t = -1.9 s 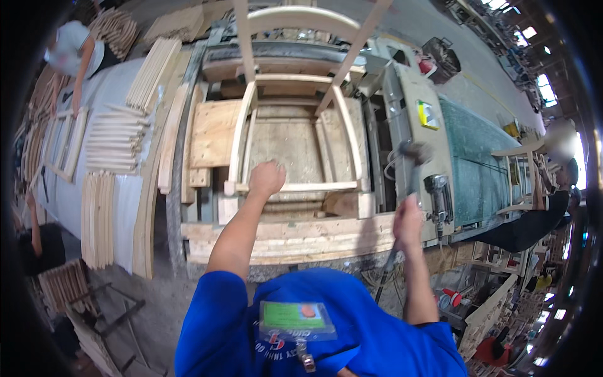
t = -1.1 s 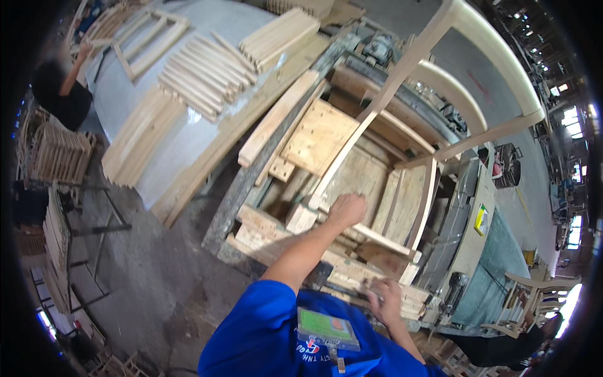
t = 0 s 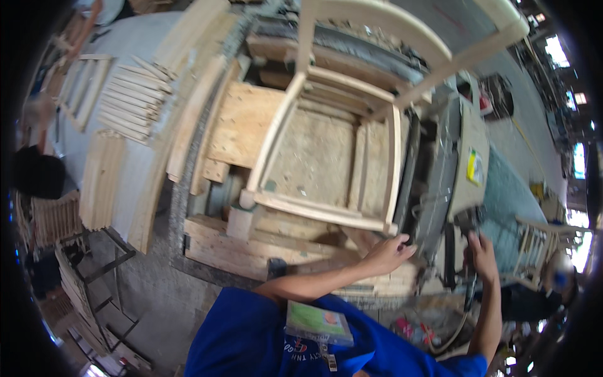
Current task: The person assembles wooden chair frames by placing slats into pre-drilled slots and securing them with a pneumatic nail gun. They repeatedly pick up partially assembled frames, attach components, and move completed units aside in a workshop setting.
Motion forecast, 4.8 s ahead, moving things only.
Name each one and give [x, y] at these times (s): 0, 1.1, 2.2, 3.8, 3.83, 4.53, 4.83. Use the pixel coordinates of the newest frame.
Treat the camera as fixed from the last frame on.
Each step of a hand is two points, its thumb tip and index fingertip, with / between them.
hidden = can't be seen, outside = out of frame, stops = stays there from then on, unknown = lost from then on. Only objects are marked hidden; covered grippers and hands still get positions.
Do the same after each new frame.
pneumatic nail gun: [464, 240] [395, 211] [381, 124] [349, 97] [351, 99] [310, 196] [301, 193]
left hand: [415, 249]/[406, 240] [407, 221]/[420, 227] [351, 111]/[358, 115] [311, 102]/[328, 101] [311, 103]/[327, 103] [285, 196]/[292, 199] [274, 194]/[285, 198]
right hand: [472, 236]/[468, 244] [382, 189]/[386, 205] [366, 137]/[370, 127] [347, 119]/[337, 106] [349, 120]/[338, 106] [325, 171]/[310, 175] [311, 168]/[298, 175]

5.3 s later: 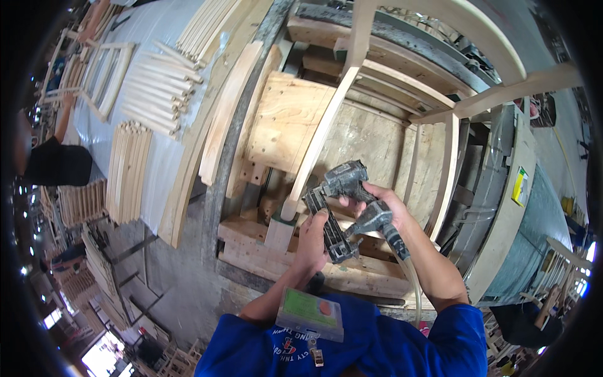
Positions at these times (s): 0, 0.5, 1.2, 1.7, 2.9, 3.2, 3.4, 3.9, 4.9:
pneumatic nail gun: [349, 205] [373, 154] [349, 132] [346, 144] [325, 184] [363, 163] [386, 148] [395, 144] [381, 179]
left hand: [324, 210]/[333, 208] [340, 90]/[327, 72] [344, 89]/[331, 88] [346, 88]/[331, 88] [347, 88]/[334, 87] [347, 89]/[335, 89] [346, 88]/[333, 88] [344, 89]/[334, 88] [350, 87]/[338, 85]
right hand: [365, 183]/[349, 188] [372, 141]/[367, 150] [346, 120]/[342, 126] [346, 135]/[354, 141] [324, 178]/[329, 166] [360, 151]/[353, 162] [392, 137]/[375, 143] [402, 132]/[387, 138] [377, 179]/[367, 169]

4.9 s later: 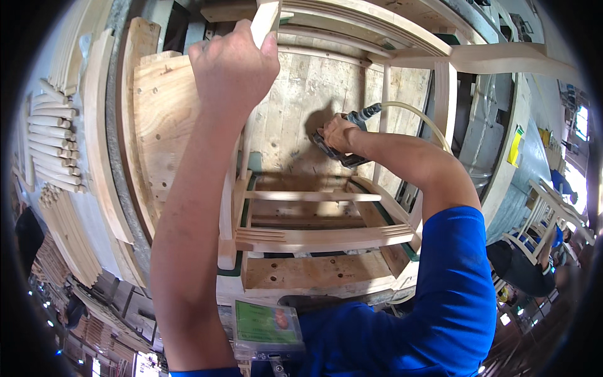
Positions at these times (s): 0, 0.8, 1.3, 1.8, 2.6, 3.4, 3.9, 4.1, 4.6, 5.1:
pneumatic nail gun: [341, 141] [346, 142] [355, 147] [367, 168] [474, 241] [477, 255] stops
wooden chair frame: [339, 108] [339, 108] [339, 108] [339, 108] [339, 108] [339, 108] [354, 84] [374, 75] [525, 208] hidden
left hand: [270, 38]/[251, 40] [269, 41]/[256, 38] [271, 39]/[256, 38] [256, 42]/[235, 15] [232, 143]/[200, 97] [209, 140]/[186, 98] [231, 137]/[214, 95] [232, 142]/[219, 110] [297, 361]/[311, 375] unknown
right hand: [336, 143]/[321, 130] [343, 159]/[343, 154] [338, 143]/[336, 139] [381, 175]/[366, 137] [463, 248]/[473, 244] [461, 223]/[465, 217] [408, 163]/[412, 148] [428, 174]/[429, 162] [503, 287]/[506, 264] unknown

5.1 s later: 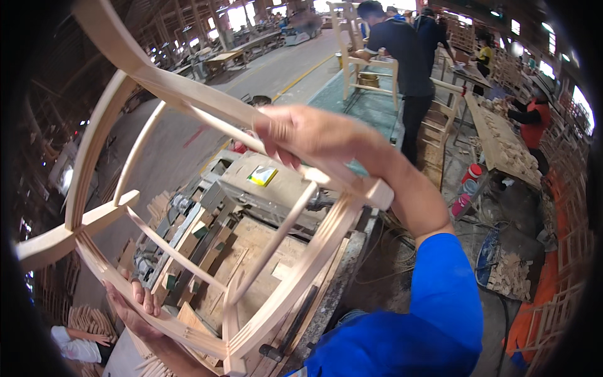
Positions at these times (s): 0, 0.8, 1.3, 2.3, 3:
wooden chair frame: [184, 203] [328, 75] [345, 86] [341, 102] hidden
left hand: [108, 286]/[124, 271] [301, 106]/[310, 106] [335, 99]/[339, 107] [324, 254]/[320, 260] [420, 366]/[422, 365]
right hand: [253, 127]/[259, 148] [392, 122]/[395, 122] [396, 114]/[400, 114] [353, 111]/[353, 112] [311, 191]/[310, 187]

